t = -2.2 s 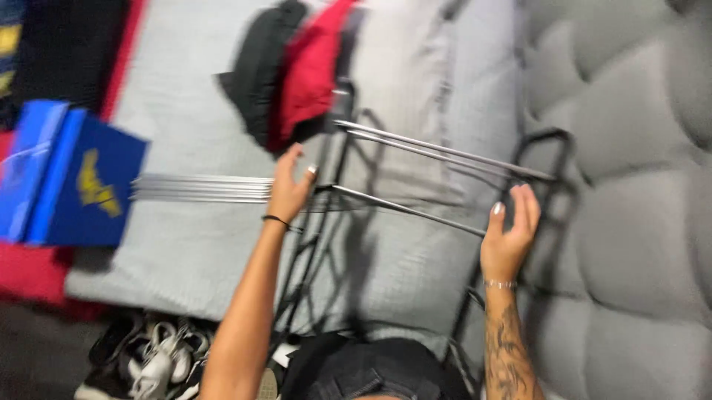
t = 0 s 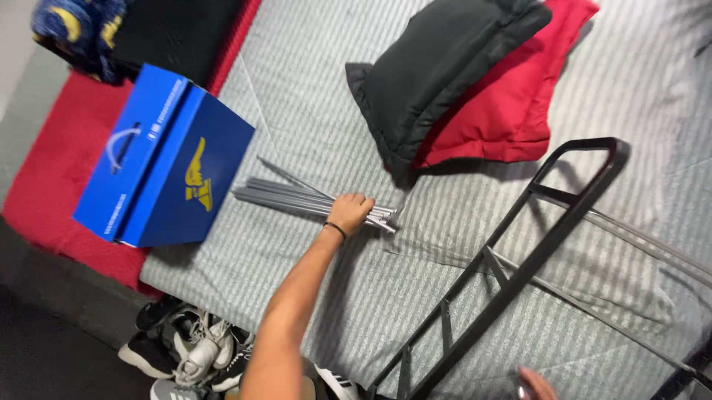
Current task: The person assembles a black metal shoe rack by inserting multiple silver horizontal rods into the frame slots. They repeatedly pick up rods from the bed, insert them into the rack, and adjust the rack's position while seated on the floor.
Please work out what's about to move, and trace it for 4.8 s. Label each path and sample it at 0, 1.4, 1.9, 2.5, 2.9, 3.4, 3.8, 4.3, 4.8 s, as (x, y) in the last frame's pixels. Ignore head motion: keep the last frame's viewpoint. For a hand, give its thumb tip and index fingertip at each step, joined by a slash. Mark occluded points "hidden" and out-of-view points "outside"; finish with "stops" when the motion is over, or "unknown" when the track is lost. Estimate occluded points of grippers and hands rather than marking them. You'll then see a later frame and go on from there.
bundle of silver rods: (315, 203) outside outside outside outside outside hidden outside (368, 369)
left hand: (365, 208)/(366, 205) outside outside outside outside outside outside outside (371, 361)/(378, 339)
right hand: (523, 380)/(524, 363) outside outside outside outside outside unknown

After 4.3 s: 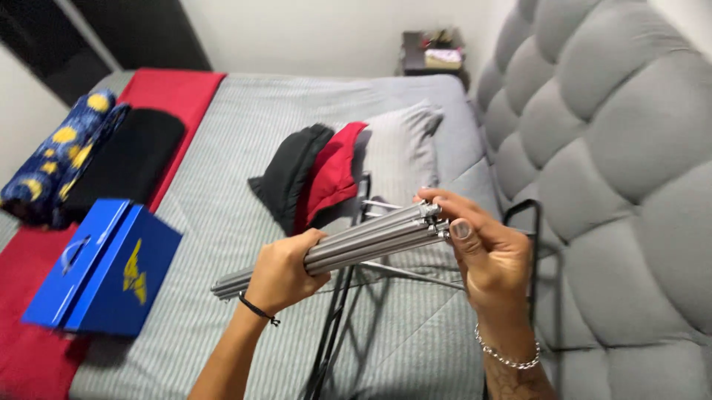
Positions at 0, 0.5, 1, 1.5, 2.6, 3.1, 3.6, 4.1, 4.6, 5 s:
bundle of silver rods: (334, 252) (276, 283) (271, 286) (257, 297) (264, 305) stops
silver metal rod: hidden hidden (355, 273) (418, 258) (425, 250) (427, 255) (426, 312) (423, 328) (419, 329) (424, 323)
left hand: (327, 269)/(326, 241) (281, 293)/(283, 278) (277, 289)/(282, 276) (262, 303)/(270, 286) (338, 223)/(335, 208) (365, 203)/(361, 183) (327, 245)/(331, 243) (334, 269)/(333, 258) stops
right hand: (455, 223)/(437, 203) (357, 244)/(352, 242) (413, 239)/(411, 236) (460, 231)/(456, 229) (379, 199)/(380, 187) (373, 196)/(374, 192) (384, 270)/(377, 253) (376, 273)/(369, 262) stops

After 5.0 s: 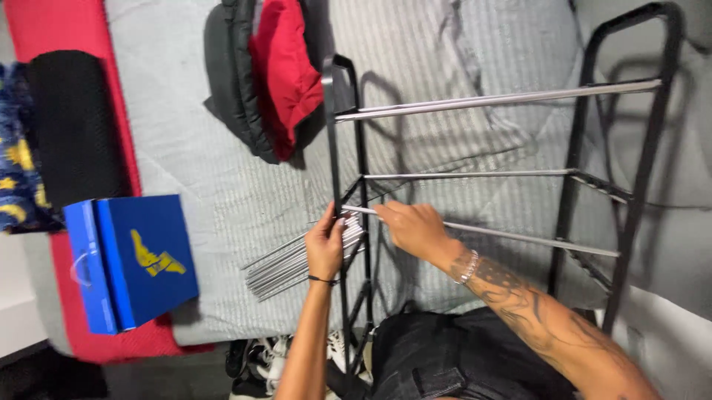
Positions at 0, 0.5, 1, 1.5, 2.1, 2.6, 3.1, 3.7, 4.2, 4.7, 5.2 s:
black metal shoe rack: (476, 217) (462, 228) (452, 221) (449, 214) (450, 215) (448, 211) (447, 212) (471, 207) (454, 212) (469, 211) (463, 216)
silver metal rod: (478, 230) (458, 220) (446, 216) (446, 208) (445, 206) (446, 202) (442, 205) (455, 220) stops
silver metal rod: (497, 101) (497, 101) (497, 101) (497, 101) (497, 101) (497, 101) (497, 101) (497, 101) (497, 101) (497, 101) (468, 122)
left hand: (340, 222)/(333, 200) (343, 225)/(325, 198) (580, 229)/(596, 214) (569, 216)/(591, 205) (572, 214)/(585, 204) (571, 211)/(585, 200) (572, 217)/(583, 201) (322, 185)/(309, 169) (316, 174)/(336, 155) (335, 156)/(309, 130) (326, 141)/(309, 117)
right hand: (389, 219)/(376, 209) (383, 220)/(381, 205) (605, 235)/(634, 204) (595, 230)/(619, 201) (593, 225)/(617, 197) (592, 223)/(617, 192) (589, 222)/(611, 193) (616, 175)/(595, 172) (603, 175)/(585, 182) (449, 151)/(459, 115) (326, 135)/(330, 130)

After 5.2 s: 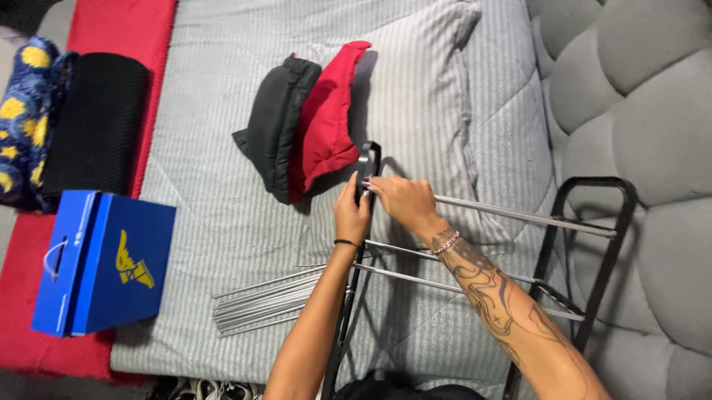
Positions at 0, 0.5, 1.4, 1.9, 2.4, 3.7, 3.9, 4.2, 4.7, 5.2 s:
black metal shoe rack: (462, 289) (459, 294) (450, 286) (448, 288) (446, 293) (476, 278) (477, 276) (463, 293) stops
bundle of silver rods: (273, 300) (273, 300) (273, 300) (273, 300) (273, 300) (273, 300) (273, 300) (292, 283) (255, 274) (135, 349)
silver metal rod: (489, 209) (476, 212) (450, 205) (445, 208) (436, 212) (225, 316) (270, 297) hidden hidden hidden
left hand: (363, 195)/(357, 171) (409, 211)/(412, 170) (576, 234)/(572, 228) (559, 232)/(560, 224) (552, 231)/(549, 227) (291, 284)/(296, 274) (323, 285)/(326, 270) (333, 299)/(332, 255) (281, 267)/(270, 247) (137, 284)/(129, 227)
right hand: (373, 188)/(375, 186) (529, 217)/(535, 203) (578, 252)/(604, 228) (575, 251)/(602, 227) (573, 250)/(598, 227) (617, 282)/(633, 293) (618, 289)/(629, 302) (602, 309)/(626, 300) (395, 300)/(397, 268) (283, 396)/(282, 350)

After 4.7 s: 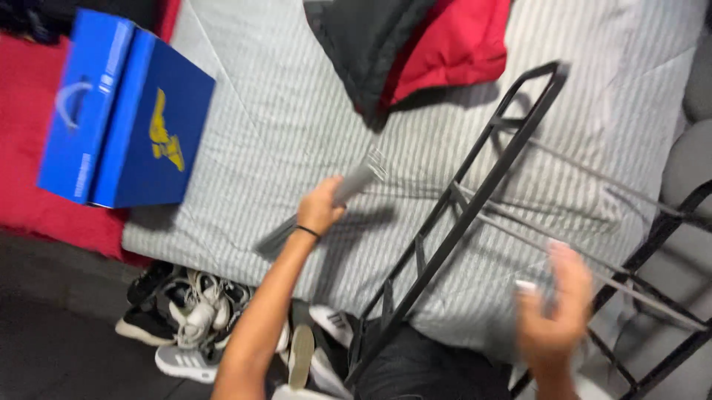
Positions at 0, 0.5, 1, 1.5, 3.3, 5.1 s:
bundle of silver rods: (323, 206) (351, 237) (576, 370) (564, 351) hidden outside
left hand: (341, 206)/(337, 181) (374, 190)/(352, 102) (617, 314)/(606, 292) (588, 363)/(559, 307) unknown
right hand: (525, 288)/(555, 257) (399, 359)/(399, 307) outside/(490, 396) outside unknown

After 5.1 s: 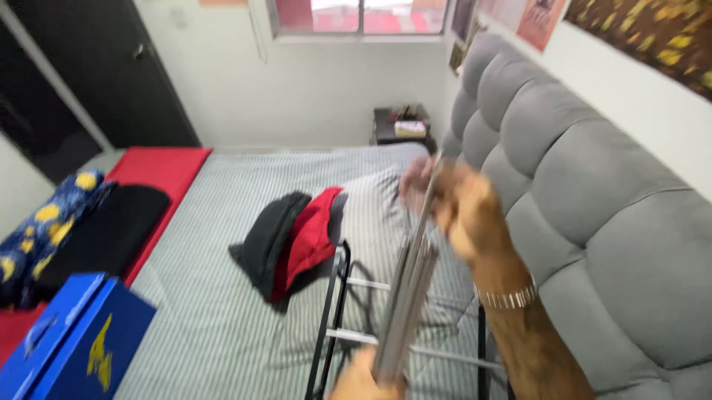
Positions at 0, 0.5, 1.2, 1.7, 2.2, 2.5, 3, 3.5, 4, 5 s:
black metal shoe rack: (412, 350) (412, 350) (412, 350) (412, 350) (412, 350) (412, 350) (429, 341) (427, 348) (422, 358) (396, 367)
bundle of silver rods: (400, 328) (250, 378) (267, 355) (274, 365) stops
silver metal rod: (418, 239) (384, 232) (412, 298) (429, 292) (408, 256) (439, 259) (451, 264) (450, 271) (443, 272) (425, 271)
left hand: (391, 380)/(387, 345) outside/(250, 394) (270, 383)/(258, 369) (300, 295)/(288, 274) (359, 241)/(361, 237) (363, 247)/(367, 249) (354, 261)/(345, 241) (354, 259)/(348, 245) (342, 272)/(340, 256) (501, 284)/(511, 283)
right hand: (434, 171)/(411, 178) (412, 195)/(405, 197) (454, 275)/(446, 273) (475, 290)/(465, 289) (467, 266)/(459, 266) (415, 243)/(420, 223) (420, 258)/(414, 253) (418, 263)/(411, 258) (408, 265)/(406, 263) (505, 303)/(515, 289)

